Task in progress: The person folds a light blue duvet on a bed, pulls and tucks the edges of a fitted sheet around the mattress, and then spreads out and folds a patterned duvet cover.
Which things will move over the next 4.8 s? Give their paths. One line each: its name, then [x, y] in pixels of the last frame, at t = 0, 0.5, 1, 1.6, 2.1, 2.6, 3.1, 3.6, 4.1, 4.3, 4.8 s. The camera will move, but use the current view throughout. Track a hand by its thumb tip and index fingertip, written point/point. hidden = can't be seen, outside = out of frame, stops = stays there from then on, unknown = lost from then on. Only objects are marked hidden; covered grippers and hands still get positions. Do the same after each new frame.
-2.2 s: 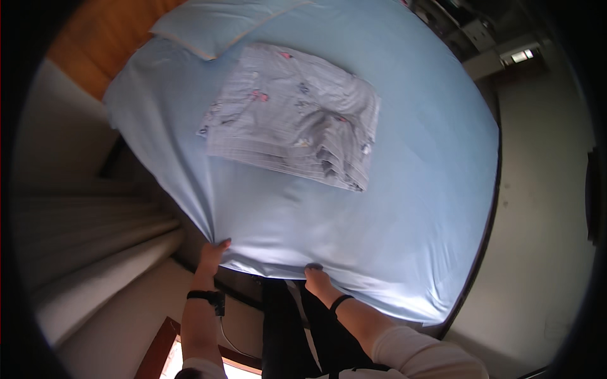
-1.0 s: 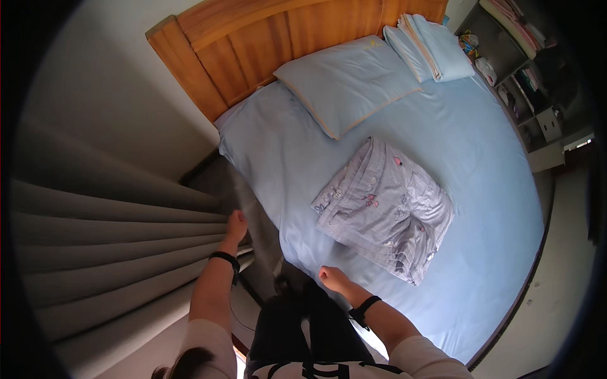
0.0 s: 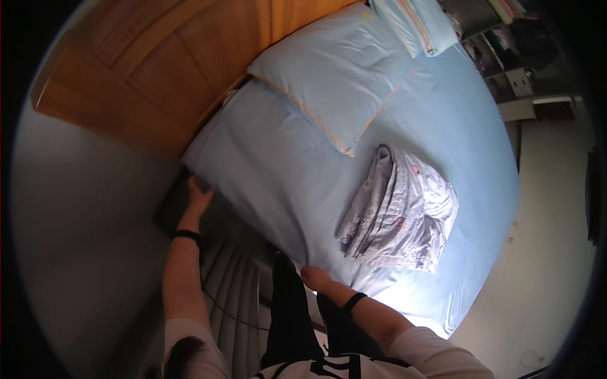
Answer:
light blue bed sheet: [413, 166] [413, 151] [414, 147] [378, 208] [378, 208] [378, 208] [378, 208] [499, 309] [497, 294] [502, 290] [505, 278]
left hand: [205, 186]/[196, 176] [180, 176]/[170, 169] [153, 203]/[149, 197] [331, 276]/[339, 271] [400, 292]/[409, 287] [370, 310]/[370, 308] [417, 321]/[424, 318] [408, 337]/[404, 337] [414, 326]/[415, 323] [403, 332]/[400, 331] [415, 287]/[419, 279]
right hand: [302, 275]/[302, 275] [307, 279]/[307, 279] [321, 288]/[320, 286] [359, 272]/[359, 261] [406, 313]/[412, 311] [413, 333]/[411, 331] [434, 305]/[437, 298] [437, 336]/[441, 333] [436, 325]/[438, 322] [425, 345]/[425, 342] [410, 339]/[410, 339]

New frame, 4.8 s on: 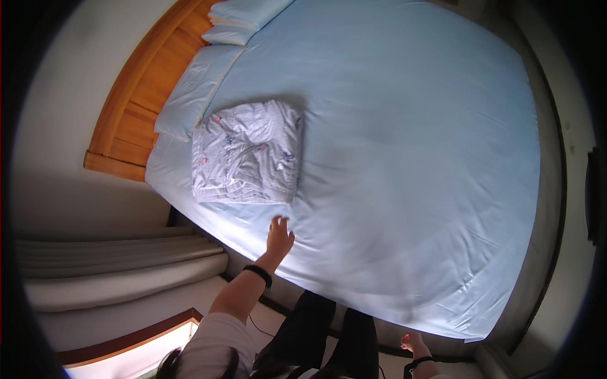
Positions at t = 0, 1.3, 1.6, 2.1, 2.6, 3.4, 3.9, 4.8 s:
lavender patterned duvet: [247, 153] [212, 178] [228, 209] [228, 218] [243, 206] [367, 232] hidden [411, 258]
left hand: [291, 232]/[287, 218] [240, 235]/[239, 215] [247, 290]/[238, 269] [268, 290]/[214, 275] [209, 251]/[171, 236] [255, 222]/[265, 189] unknown
right hand: [400, 340]/[402, 341] [310, 261]/[313, 239] [274, 272]/[264, 263] [234, 238]/[232, 228] [258, 244]/[267, 227] [521, 253]/[524, 241] unknown

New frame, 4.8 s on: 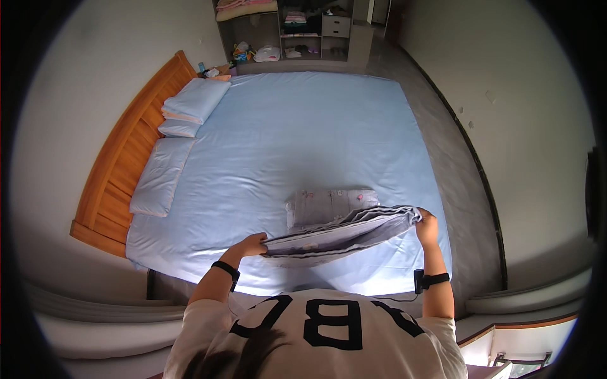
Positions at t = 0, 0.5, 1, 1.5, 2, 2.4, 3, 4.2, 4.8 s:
lavender patterned duvet: [334, 226] [343, 224] [338, 231] [338, 230] [336, 231] [331, 232] [349, 195] [341, 215] [339, 216]
left hand: [264, 250]/[266, 245] [321, 240]/[326, 234] [318, 247]/[320, 248] [313, 249]/[315, 249] [308, 250]/[310, 249] [297, 263]/[301, 253] [182, 198]/[182, 196] [207, 278]/[206, 272] [216, 288]/[215, 285]
right hand: [420, 219]/[416, 210] [341, 231]/[337, 221] [323, 253]/[319, 249] [325, 254]/[323, 250] [322, 255]/[323, 252] [356, 229]/[358, 228] [514, 211]/[511, 211] [424, 246]/[423, 245] [425, 249]/[424, 248]

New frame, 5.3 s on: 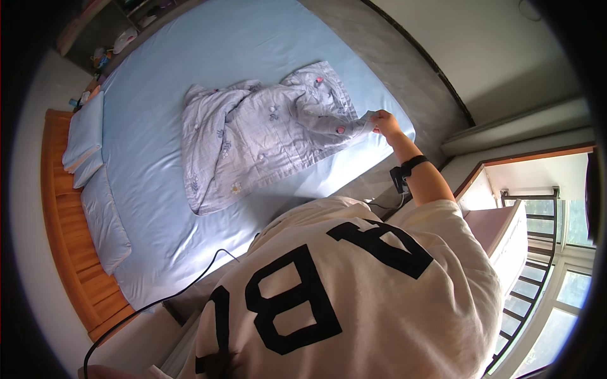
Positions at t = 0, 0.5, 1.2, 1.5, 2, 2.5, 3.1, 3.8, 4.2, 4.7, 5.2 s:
lavender patterned duvet: [266, 131] [265, 131] [264, 131] [264, 129] [258, 132] [229, 132] [259, 132] [259, 143] [288, 149] [290, 139] [309, 136]
left hand: [213, 278]/[211, 277] [218, 275]/[215, 275] [186, 271]/[184, 275] [133, 350]/[136, 352] [103, 349]/[112, 351] [303, 142]/[289, 120] [298, 172]/[293, 160] [265, 237]/[259, 224] [261, 202]/[257, 191] [335, 163]/[338, 155] [294, 159]/[286, 148]
right hand: [371, 117]/[370, 116] [370, 120]/[369, 119] [364, 122]/[363, 122] [362, 122]/[362, 121] [351, 115]/[351, 114] [300, 134]/[297, 126] [314, 157]/[311, 149] [335, 152]/[331, 149] [325, 123]/[329, 121] [342, 157]/[336, 147] [437, 101]/[434, 96]

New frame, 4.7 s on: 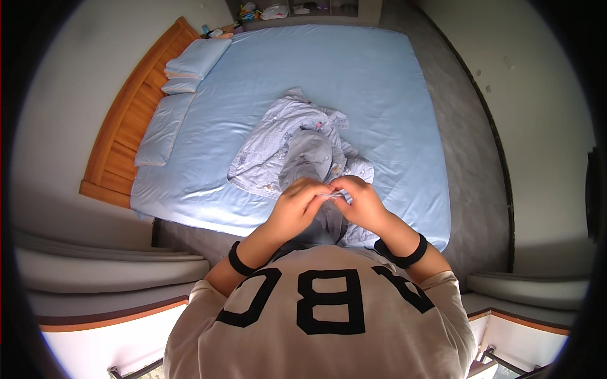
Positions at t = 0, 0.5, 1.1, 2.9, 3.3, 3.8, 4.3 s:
lavender patterned duvet: [302, 156] [318, 164] [332, 170] [282, 44] [317, 142] [269, 130] [288, 145]
left hand: [324, 197]/[328, 191] [308, 182]/[307, 168] [248, 154]/[246, 146] [98, 79]/[99, 67] [231, 178]/[231, 173] [285, 160]/[281, 159] [243, 208]/[243, 205]
right hand: [336, 199]/[335, 187] [443, 193]/[439, 185] [583, 249]/[586, 240] [576, 119]/[579, 123] [494, 153]/[494, 151] [301, 172]/[298, 148] [382, 183]/[382, 176]

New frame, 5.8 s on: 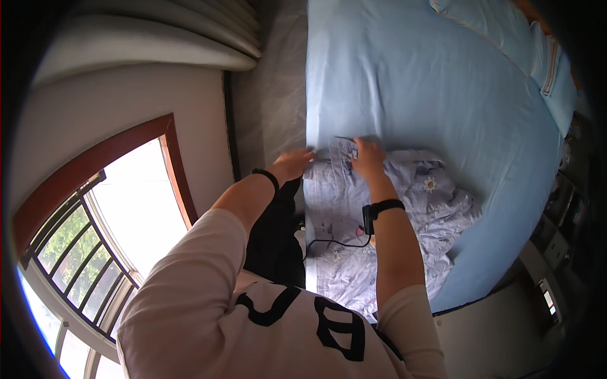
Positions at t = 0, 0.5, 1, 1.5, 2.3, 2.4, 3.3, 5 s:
lavender patterned duvet: [398, 223] [405, 255] [405, 333] [391, 378] outside outside outside outside
left hand: [302, 165]/[312, 157] [319, 192]/[326, 190] [376, 307]/[379, 304] [387, 367]/[388, 363] [380, 375]/[382, 372] [380, 375]/[382, 372] [379, 345]/[396, 345] unknown
right hand: [355, 155]/[357, 142] [387, 222]/[388, 217] [377, 321]/[384, 320] [384, 372]/[385, 369] [380, 377]/[379, 374] [380, 378]/[380, 375] outside outside

